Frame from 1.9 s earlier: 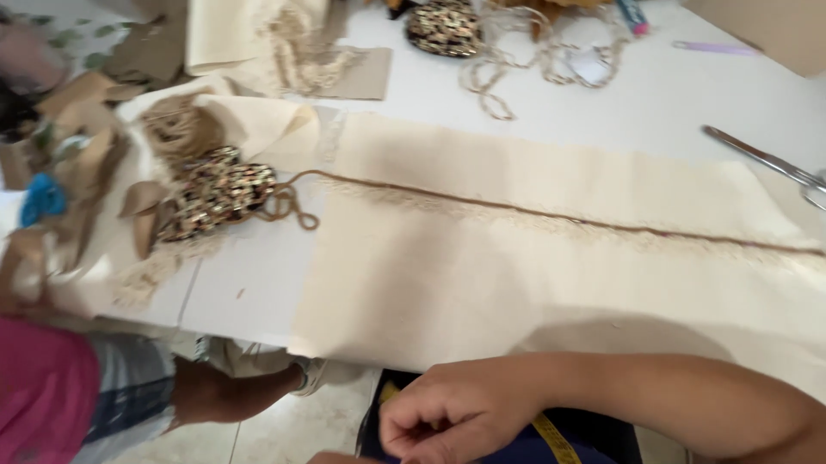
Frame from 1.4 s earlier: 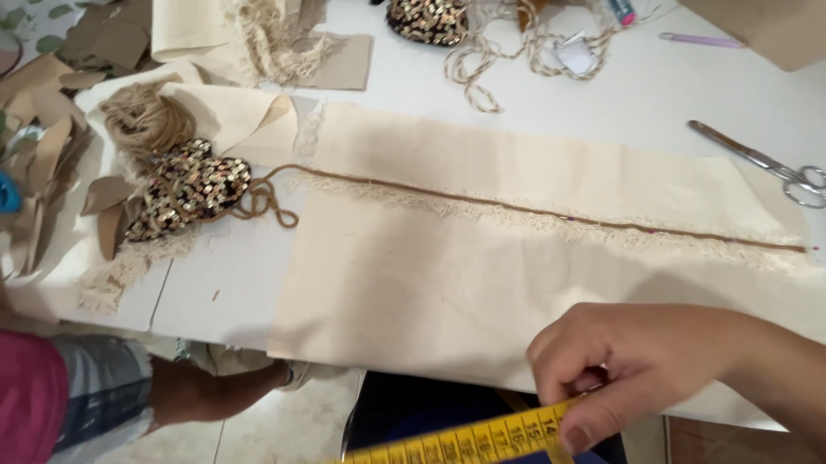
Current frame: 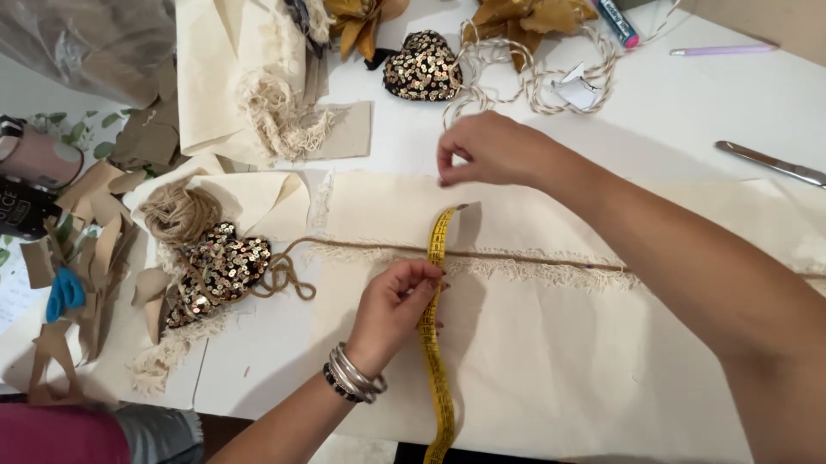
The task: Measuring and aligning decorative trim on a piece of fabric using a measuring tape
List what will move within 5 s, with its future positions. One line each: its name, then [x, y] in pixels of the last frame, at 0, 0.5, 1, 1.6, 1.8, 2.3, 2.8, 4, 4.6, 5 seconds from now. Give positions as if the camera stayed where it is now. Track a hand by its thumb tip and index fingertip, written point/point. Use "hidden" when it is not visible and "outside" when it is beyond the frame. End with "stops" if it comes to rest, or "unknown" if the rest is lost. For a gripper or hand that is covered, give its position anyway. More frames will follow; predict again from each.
yellow measuring tape: [430, 322] [419, 310] [427, 309] [431, 318] [430, 319] [430, 316] [431, 315] [439, 311] [571, 321] [608, 331]
left hand: [435, 282]/[438, 273] [425, 262]/[433, 246] [431, 263]/[438, 247] [434, 284]/[437, 277] [435, 284]/[439, 278] [436, 281]/[441, 275] [436, 281]/[441, 274] [442, 273]/[446, 260] [578, 298]/[582, 267] [611, 318]/[608, 283]
right hand: [448, 188]/[450, 177] [453, 169]/[459, 177] [477, 201]/[459, 197] [474, 200]/[454, 197] [475, 200]/[456, 198] [475, 199]/[456, 194] [476, 198]/[454, 192] [467, 195]/[476, 198] [568, 169]/[610, 178] [615, 205]/[604, 184]

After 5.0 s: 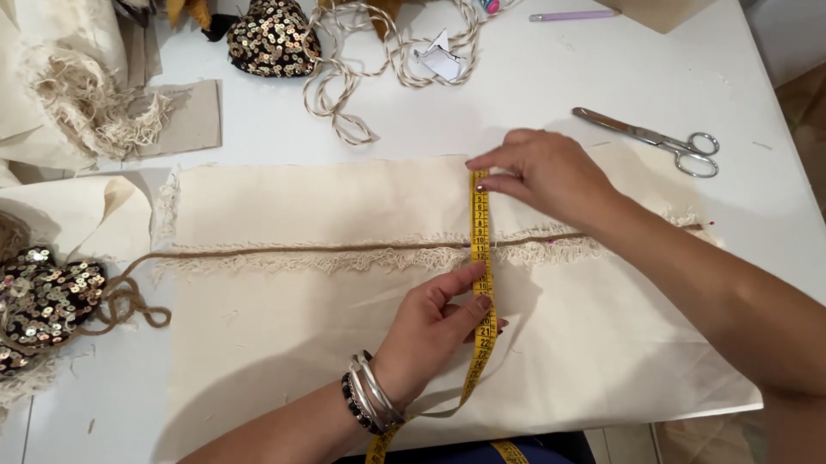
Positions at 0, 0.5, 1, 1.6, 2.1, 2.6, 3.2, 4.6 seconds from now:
right hand: [481, 186]/[469, 166] [487, 192]/[478, 175] [485, 194]/[478, 175] [486, 202]/[478, 175] stops

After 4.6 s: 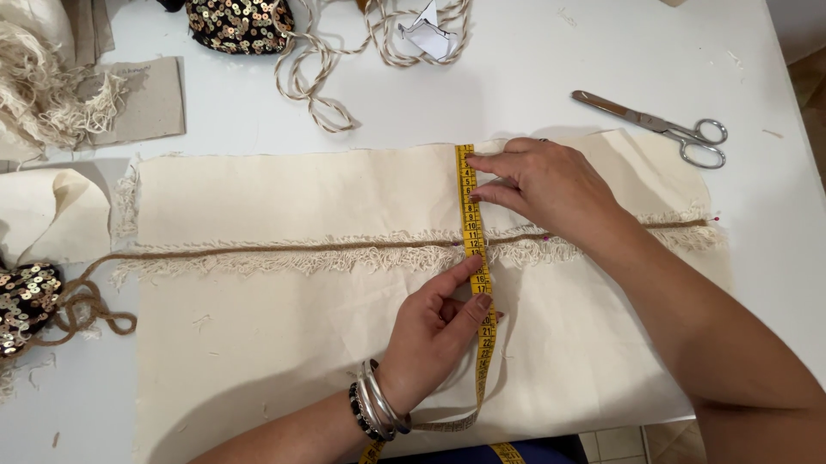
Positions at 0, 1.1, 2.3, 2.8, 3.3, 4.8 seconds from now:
yellow measuring tape: [487, 317] [501, 273] outside outside outside hidden
brown jute cord: [418, 244] [418, 244] [418, 244] [396, 234] [411, 232] [426, 239]

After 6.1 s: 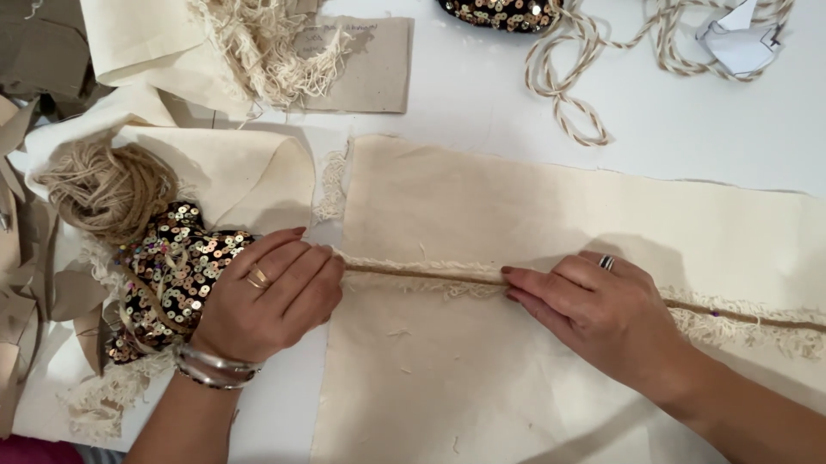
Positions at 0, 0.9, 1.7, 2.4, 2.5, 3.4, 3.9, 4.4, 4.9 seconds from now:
brown jute cord: [665, 303] [480, 276] [478, 269] [451, 261] [634, 289] [613, 284] [591, 276] [673, 288] [714, 302]
cream fringe trim: [684, 322] [465, 286] [464, 282] [422, 275] [652, 310] [624, 305] [675, 367] stops
left hand: [341, 272]/[337, 263] [338, 263]/[340, 256] [327, 264]/[342, 250] [321, 266]/[342, 247] [323, 265]/[342, 248] [338, 275]/[353, 259] [372, 303]/[390, 281] [486, 387]/[475, 274] [490, 384]/[474, 272]
right hand: [515, 288]/[510, 271] [511, 274]/[507, 274] [496, 266]/[490, 257] [453, 284]/[448, 276] [442, 283]/[439, 276] [437, 275]/[417, 266] [578, 241]/[527, 202] [528, 273]/[504, 272] [554, 261]/[527, 259]

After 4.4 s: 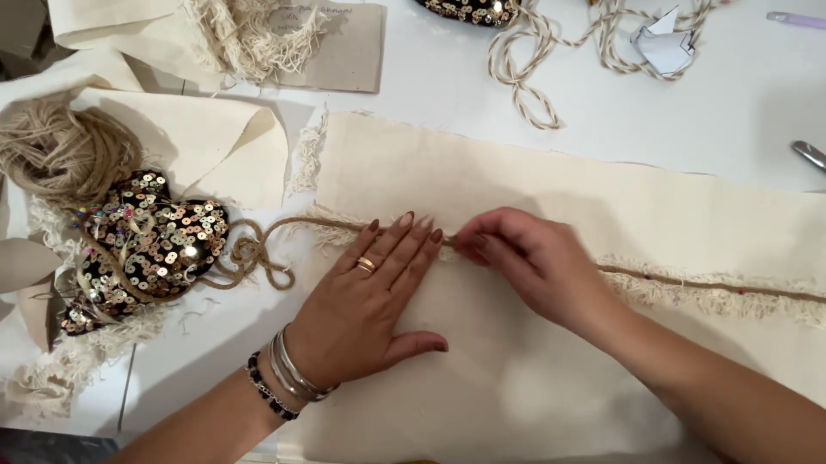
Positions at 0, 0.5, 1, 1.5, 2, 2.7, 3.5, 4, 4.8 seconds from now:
brown jute cord: [613, 269] [652, 279] [582, 268] [502, 256] [584, 289] [568, 294] [564, 289] [570, 285] [546, 275]
left hand: [450, 343]/[440, 237] [454, 340]/[439, 236] [455, 341]/[435, 237] [447, 341]/[415, 240] [442, 346]/[401, 241] [433, 339]/[394, 243] [430, 334]/[393, 241] [427, 332]/[396, 242] [416, 321]/[382, 240]
right hand: [487, 237]/[466, 238] [509, 222]/[486, 223] [680, 235]/[672, 208] [525, 256]/[513, 242] [443, 252]/[435, 241] [433, 249]/[425, 242] [427, 249]/[431, 244] [431, 246]/[436, 239] [433, 238]/[431, 235]

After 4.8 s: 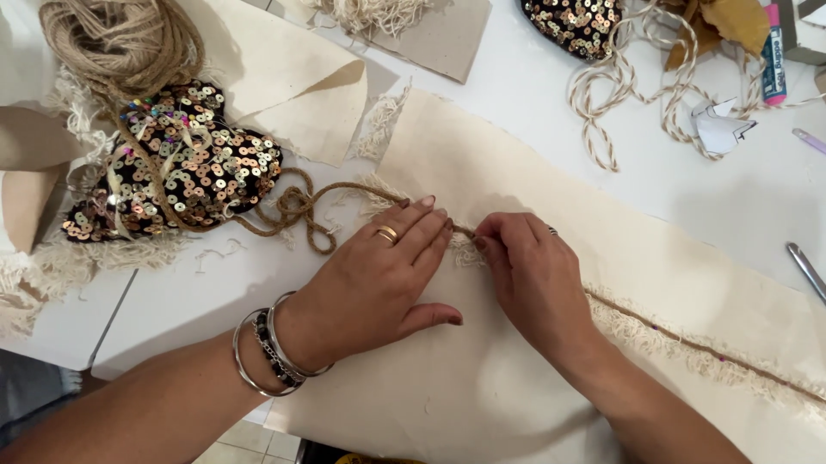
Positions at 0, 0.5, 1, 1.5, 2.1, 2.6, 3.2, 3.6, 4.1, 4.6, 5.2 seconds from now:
brown jute cord: [607, 303] [612, 305] [616, 309] [601, 309] [610, 309] [616, 308] [595, 297] [575, 286] [578, 287] [571, 285] [580, 288]
left hand: [466, 315]/[451, 227] [459, 311]/[452, 230] [458, 312]/[446, 223] [459, 317]/[446, 232] [448, 298]/[439, 229] [440, 286]/[437, 223] [363, 198]/[377, 190] [334, 187]/[352, 181] [371, 210]/[387, 189] [348, 194]/[367, 186] [394, 243]/[408, 209]
right hand: [489, 238]/[486, 235] [485, 241]/[483, 235] [482, 240]/[488, 237] [479, 241]/[482, 235] [479, 243]/[479, 232] [478, 255]/[464, 227] [463, 245]/[442, 230] [453, 237]/[427, 220] [451, 234]/[423, 218] [452, 238]/[423, 224] [454, 239]/[422, 228]

